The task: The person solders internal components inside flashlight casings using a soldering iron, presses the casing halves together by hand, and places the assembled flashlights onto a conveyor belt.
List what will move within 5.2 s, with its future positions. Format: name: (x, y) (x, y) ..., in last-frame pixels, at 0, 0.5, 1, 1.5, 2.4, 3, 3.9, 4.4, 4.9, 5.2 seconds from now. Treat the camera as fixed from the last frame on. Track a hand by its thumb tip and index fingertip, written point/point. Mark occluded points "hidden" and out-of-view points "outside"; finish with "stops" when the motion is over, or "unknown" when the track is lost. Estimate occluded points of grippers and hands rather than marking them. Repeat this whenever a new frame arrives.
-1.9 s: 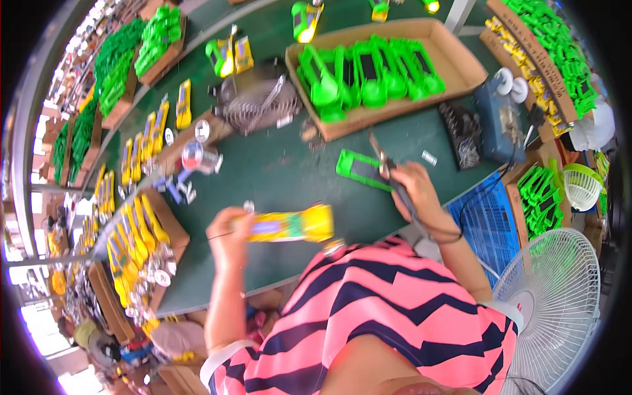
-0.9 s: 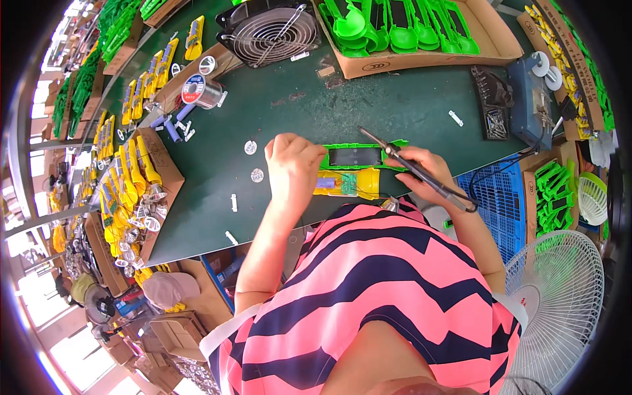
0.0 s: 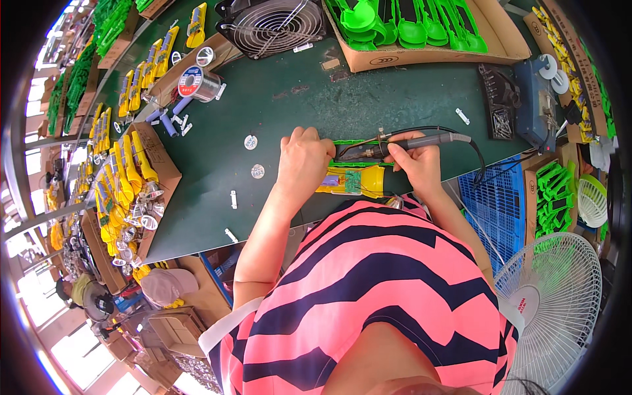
soldering iron: (395, 146) (434, 163) (429, 160) (408, 150) (425, 144) (405, 173) (403, 156) (429, 187) (427, 185) (433, 182)
green flashlight casing half: (361, 152) (367, 152) (366, 152) (351, 148) (345, 148) (343, 147) (347, 131) stops
yellow flashlight half with circuit board: (342, 181) (342, 181) (342, 181) (342, 181) (342, 181) (342, 181) (344, 165) stops
left hand: (326, 156)/(329, 154) (325, 155)/(329, 155) (327, 171)/(333, 156) (361, 167)/(367, 160) (352, 153)/(354, 151) (353, 151)/(354, 149) (359, 170)/(356, 167) (350, 172)/(348, 170) stops
right hand: (390, 148)/(391, 141) (416, 166)/(423, 150) (407, 175)/(410, 148) (397, 166)/(399, 138) (413, 150)/(414, 140) (388, 186)/(401, 153) (385, 175)/(396, 140) (414, 187)/(423, 175) (410, 183)/(418, 173) (421, 184)/(429, 172)

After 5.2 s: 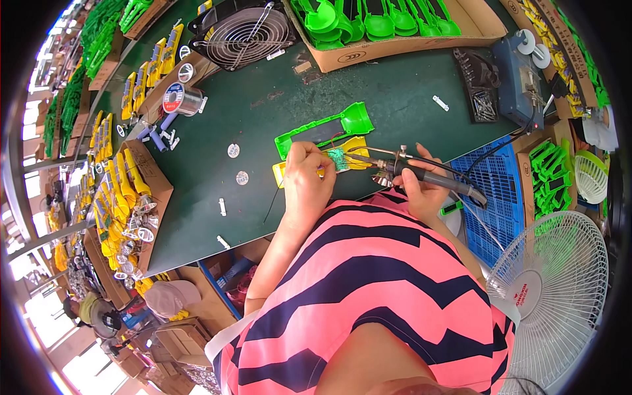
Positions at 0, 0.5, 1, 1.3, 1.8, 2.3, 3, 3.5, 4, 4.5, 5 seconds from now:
soldering iron: (415, 172) (415, 177) (412, 179) (413, 178) (411, 177) (421, 171) (479, 126) (481, 35) (469, 29) (477, 34) (458, 130)
green flashlight casing half: (324, 130) (324, 130) (324, 130) (324, 130) (324, 130) (324, 130) (312, 133) (209, 19) outside outside outside
yellow flashlight half with circuit board: (324, 161) (323, 161) (322, 162) (321, 161) (322, 161) (321, 162) (323, 160) (242, 27) outside outside outside
green flashlight casing half: hidden hidden hidden hidden hidden hidden (439, 11) (439, 11) (434, 7) (442, 6) (406, 108)
yellow flashlight half with circuit board: (172, 48) (172, 48) (172, 48) (172, 48) (172, 48) (172, 48) (172, 48) (172, 48) (172, 48) (153, 16) (251, 164)
left hand: (329, 168)/(327, 167) (331, 170)/(320, 169) (319, 181)/(322, 173) (328, 179)/(335, 168) (327, 183)/(334, 170) (327, 183)/(333, 171) (273, 157)/(271, 143) (220, 80)/(191, 73) (215, 14)/(202, 23) (185, 28)/(177, 13) (216, 153)/(207, 154)
right hand: (402, 176)/(409, 163) (400, 180)/(408, 168) (393, 180)/(399, 170) (396, 177)/(402, 168) (394, 176)/(399, 168) (407, 172)/(413, 160) (468, 119)/(472, 110) (459, 33)/(463, 10) (459, 39)/(461, 11) (464, 21)/(461, 8) (445, 120)/(441, 107)

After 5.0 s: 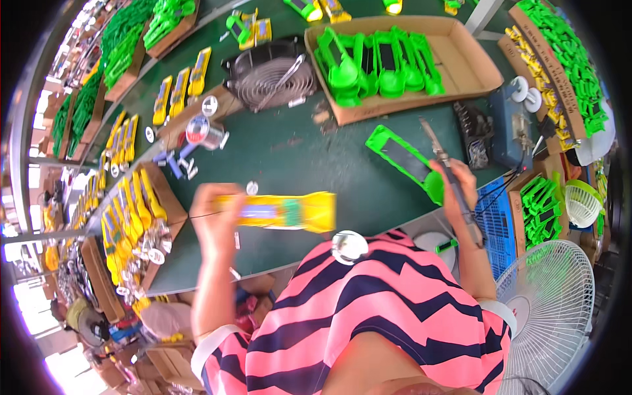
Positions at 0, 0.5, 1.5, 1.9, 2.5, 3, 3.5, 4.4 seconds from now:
soldering iron: (450, 178) (410, 206) (387, 192) (385, 193) (410, 208) (408, 199) (410, 197) (423, 191)
green flashlight casing half: (407, 163) (377, 176) (351, 200) (350, 199) (353, 200) (358, 201) (361, 200) (342, 200)
yellow flashlight half with circuit board: (278, 212) (330, 215) (332, 225) stops
left hand: (238, 197)/(230, 196) (349, 220)/(348, 217) (321, 204)/(322, 205) (319, 202)/(321, 204) (318, 203)/(319, 204) (318, 202)/(319, 204) (335, 209)/(338, 207) (342, 202)/(345, 201)
right hand: (439, 170)/(436, 159) (403, 206)/(406, 196) (382, 194)/(384, 188) (375, 196)/(376, 189) (397, 208)/(399, 195) (390, 215)/(392, 190) (392, 214)/(392, 189) (409, 197)/(412, 187)

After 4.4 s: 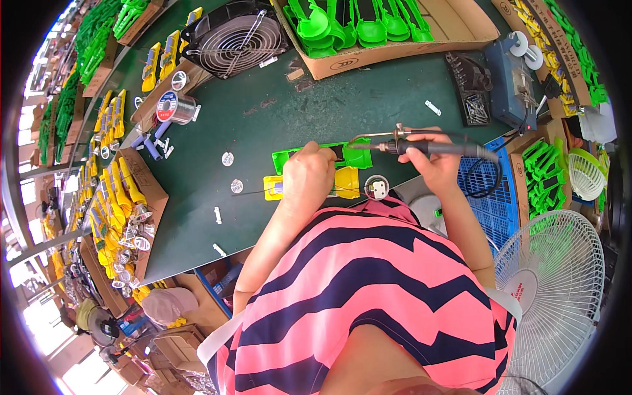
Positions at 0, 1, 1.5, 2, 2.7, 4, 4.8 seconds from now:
soldering iron: (420, 146) (417, 169) (365, 167) (393, 178) (402, 179) stops
green flashlight casing half: (323, 156) (322, 156) (324, 135) stops
yellow flashlight half with circuit board: (311, 185) (311, 185) (320, 179) (321, 166) stops
left hand: (329, 161)/(332, 159) (329, 160)/(332, 158) (332, 183)/(325, 173) (332, 178)/(331, 173) (325, 173)/(322, 173) (330, 174)/(330, 169) (326, 174)/(324, 173)
right hand: (404, 154)/(407, 142) (397, 172)/(403, 156) (355, 192)/(357, 151) (375, 184)/(385, 164) (388, 182)/(396, 168) (396, 183)/(404, 171) (387, 183)/(394, 174)

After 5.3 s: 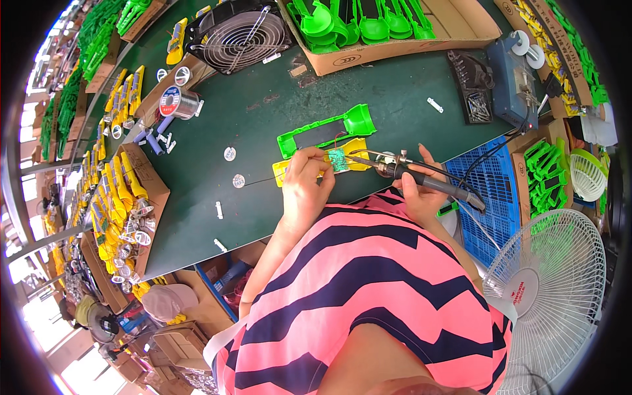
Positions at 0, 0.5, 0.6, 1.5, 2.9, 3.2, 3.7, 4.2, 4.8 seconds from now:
soldering iron: (415, 177) (412, 179) (414, 181) (413, 181) (432, 166) (468, 138) (461, 30) (444, 36) (467, 40)
green flashlight casing half: (326, 130) (326, 130) (326, 130) (326, 130) (328, 128) (320, 129) (253, 45) outside outside
yellow flashlight half with circuit board: (322, 161) (321, 161) (322, 161) (322, 162) (324, 160) (324, 160) (279, 63) outside outside
yellow flashlight half with circuit board: (202, 13) (202, 13) (202, 13) (202, 13) (202, 13) (202, 13) (202, 13) (202, 13) outside
left hand: (328, 170)/(326, 169) (326, 168)/(315, 172) (312, 176)/(300, 185) (322, 185)/(334, 168) (301, 154)/(306, 136) (276, 154)/(280, 138) (242, 101)/(211, 88) outside outside
right hand: (401, 178)/(409, 165) (399, 181)/(407, 169) (398, 182)/(405, 171) (398, 180)/(404, 172) (420, 168)/(426, 155) (459, 138)/(466, 125) (434, 35)/(446, 13) (426, 46)/(440, 17) (431, 40)/(448, 21)

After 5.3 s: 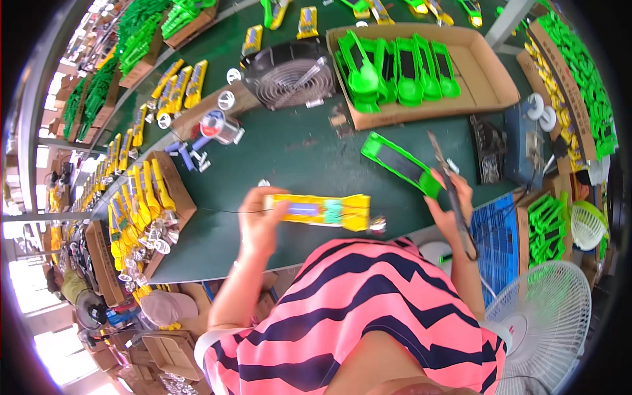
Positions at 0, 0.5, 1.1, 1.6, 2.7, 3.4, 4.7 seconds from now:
soldering iron: (451, 193) (425, 203) (419, 221) (407, 200) (434, 218) (427, 211) (426, 196)
green flashlight casing half: (402, 165) (391, 169) (378, 203) (373, 203) (379, 203) (379, 204) hidden
yellow flashlight half with circuit board: (318, 210) (347, 220) (353, 226) stops
left hand: (284, 203)/(277, 191) (376, 222)/(379, 213) (336, 196)/(339, 193) (341, 201)/(342, 199) (339, 199)/(340, 200) (362, 229)/(374, 220) unknown
right hand: (430, 200)/(444, 175) (419, 204)/(424, 191) (410, 225)/(417, 212) (403, 199)/(404, 194) (418, 218)/(429, 205) (409, 225)/(419, 200) (413, 201)/(414, 193)

